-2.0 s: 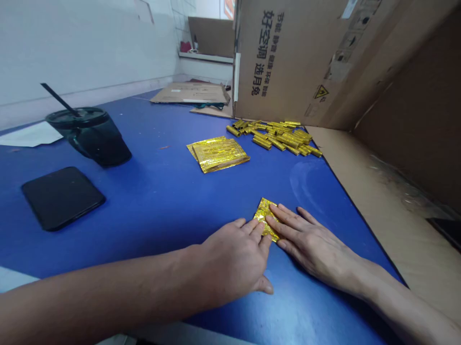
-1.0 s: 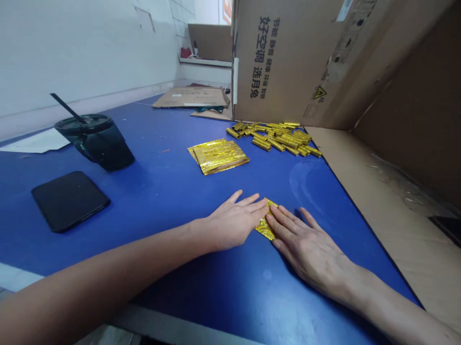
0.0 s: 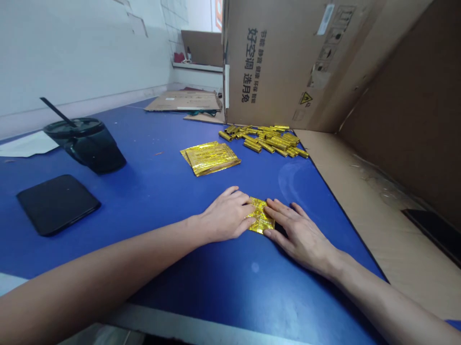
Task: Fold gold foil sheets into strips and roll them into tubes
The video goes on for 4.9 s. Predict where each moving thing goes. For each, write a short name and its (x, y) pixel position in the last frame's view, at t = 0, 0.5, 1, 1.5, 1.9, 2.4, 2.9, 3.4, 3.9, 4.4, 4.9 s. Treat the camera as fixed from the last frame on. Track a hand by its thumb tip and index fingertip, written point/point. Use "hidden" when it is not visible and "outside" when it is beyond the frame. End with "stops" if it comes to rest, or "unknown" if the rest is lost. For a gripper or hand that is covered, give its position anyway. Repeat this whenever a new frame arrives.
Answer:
left hand: (255, 220)/(253, 214) (251, 217)/(256, 213) (251, 216)/(257, 210) (252, 216)/(258, 210) (252, 216)/(257, 212) (259, 235)/(271, 224) (259, 230)/(268, 225) (259, 231)/(269, 223) (260, 232)/(266, 225) (256, 231)/(256, 212) (255, 222)/(253, 211)
right hand: (268, 231)/(263, 209) (274, 225)/(263, 208) (272, 223)/(261, 207) (272, 223)/(261, 207) (272, 220)/(261, 208) (272, 219)/(261, 206) (273, 220)/(261, 207) (272, 220)/(261, 206) (268, 221)/(267, 202) (270, 221)/(269, 213) (270, 222)/(273, 218)

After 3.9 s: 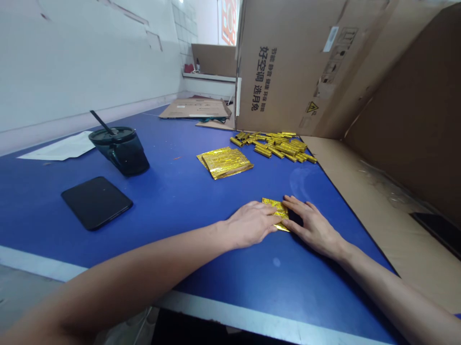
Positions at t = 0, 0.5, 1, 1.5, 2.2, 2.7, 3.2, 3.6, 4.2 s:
left hand: (279, 230)/(282, 223) (275, 229)/(273, 212) (272, 221)/(270, 211) (267, 213)/(267, 212) (268, 215)/(269, 211) (267, 213)/(269, 211) (275, 224)/(278, 222) (275, 268)/(284, 225) (264, 262)/(276, 226)
right hand: (284, 220)/(281, 203) (286, 220)/(284, 213) (286, 221)/(288, 218) (285, 218)/(289, 223) (284, 226)/(273, 214) (282, 234)/(268, 221) (287, 230)/(270, 219) (289, 228)/(272, 217) (290, 228)/(274, 219)

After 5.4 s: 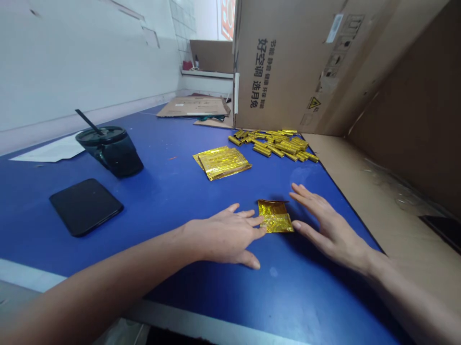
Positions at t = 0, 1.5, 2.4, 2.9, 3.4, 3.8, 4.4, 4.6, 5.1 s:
small folded gold foil sheet: (275, 217) (275, 220) (275, 219) (271, 216) (276, 223) stops
left hand: (258, 268)/(271, 234) (267, 246)/(272, 232) (265, 251)/(281, 235) (266, 253)/(283, 235) (279, 281)/(284, 239) (285, 293)/(289, 243) (284, 293)/(286, 243) stops
right hand: (297, 222)/(288, 195) (290, 219)/(291, 224) (292, 217)/(294, 222) (275, 258)/(269, 214) (290, 227)/(276, 210) (292, 222)/(277, 211) (280, 222)/(285, 195) (284, 209)/(291, 192) (293, 240)/(293, 243)

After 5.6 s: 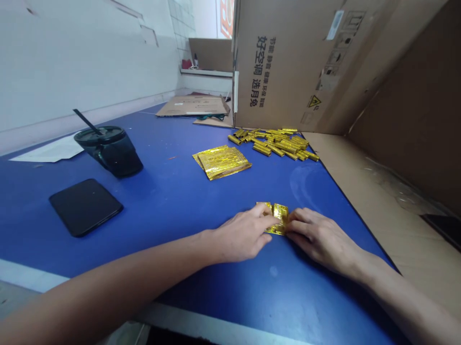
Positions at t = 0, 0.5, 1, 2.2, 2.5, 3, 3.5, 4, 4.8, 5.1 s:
left hand: (271, 238)/(283, 227) (272, 243)/(275, 240) (273, 238)/(280, 233) (267, 230)/(268, 236) (271, 234)/(270, 234) (270, 225)/(271, 228) (269, 225)/(269, 229) (268, 219)/(268, 226) (264, 216)/(262, 217) (263, 218)/(261, 217)
right hand: (290, 232)/(284, 236) (288, 233)/(281, 237) (289, 235)/(276, 238) (290, 234)/(277, 237) (288, 233)/(277, 235) (286, 236)/(276, 233) (287, 228)/(279, 233) (286, 222)/(280, 225) (285, 222)/(284, 228) (285, 222)/(286, 226)

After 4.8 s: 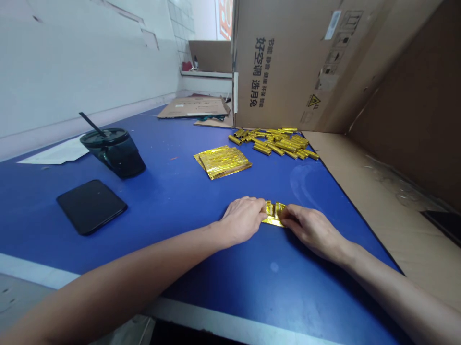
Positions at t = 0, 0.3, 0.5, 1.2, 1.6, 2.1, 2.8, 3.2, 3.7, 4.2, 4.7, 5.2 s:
left hand: (265, 214)/(262, 215) (264, 215)/(262, 215) (263, 215)/(261, 215) (263, 222)/(267, 225) (266, 225)/(265, 226) (265, 218)/(263, 221) (264, 222)/(268, 226) (264, 213)/(267, 215) (263, 210)/(268, 212) (265, 212)/(265, 210) (266, 214)/(265, 215) (268, 210)/(267, 215)
right hand: (286, 219)/(284, 225) (285, 219)/(286, 223) (286, 220)/(287, 223) (284, 221)/(283, 225) (287, 224)/(283, 228) (288, 222)/(284, 225) (288, 224)/(279, 228) (288, 220)/(279, 223) (287, 214)/(279, 216) (286, 212)/(283, 218) stops

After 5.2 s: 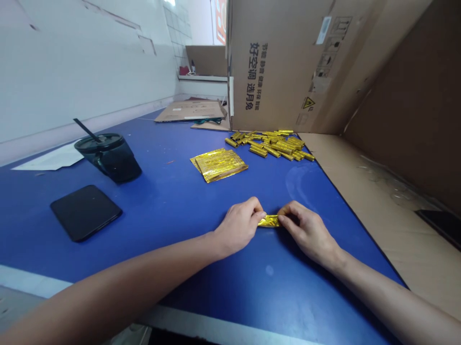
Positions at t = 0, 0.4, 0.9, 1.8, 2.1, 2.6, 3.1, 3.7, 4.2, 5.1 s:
small folded gold foil sheet: (269, 220) (271, 217) (273, 219) (274, 212) (273, 215) (272, 216) (270, 214) (273, 215) (272, 216) (269, 218)
left hand: (263, 213)/(262, 218) (260, 209)/(259, 215) (262, 211)/(261, 217) (264, 213)/(257, 207) (264, 216)/(259, 217) (259, 207)/(255, 205) (262, 213)/(264, 206) (260, 208)/(260, 213) (258, 207)/(257, 212) (257, 208)/(256, 212)
right hand: (282, 216)/(279, 220) (285, 214)/(286, 219) (285, 214)/(284, 220) (290, 211)/(287, 216) (287, 211)/(285, 217) (286, 215)/(283, 221) (287, 215)/(285, 219) (288, 212)/(285, 225) (287, 215)/(290, 231) (283, 219)/(291, 238)

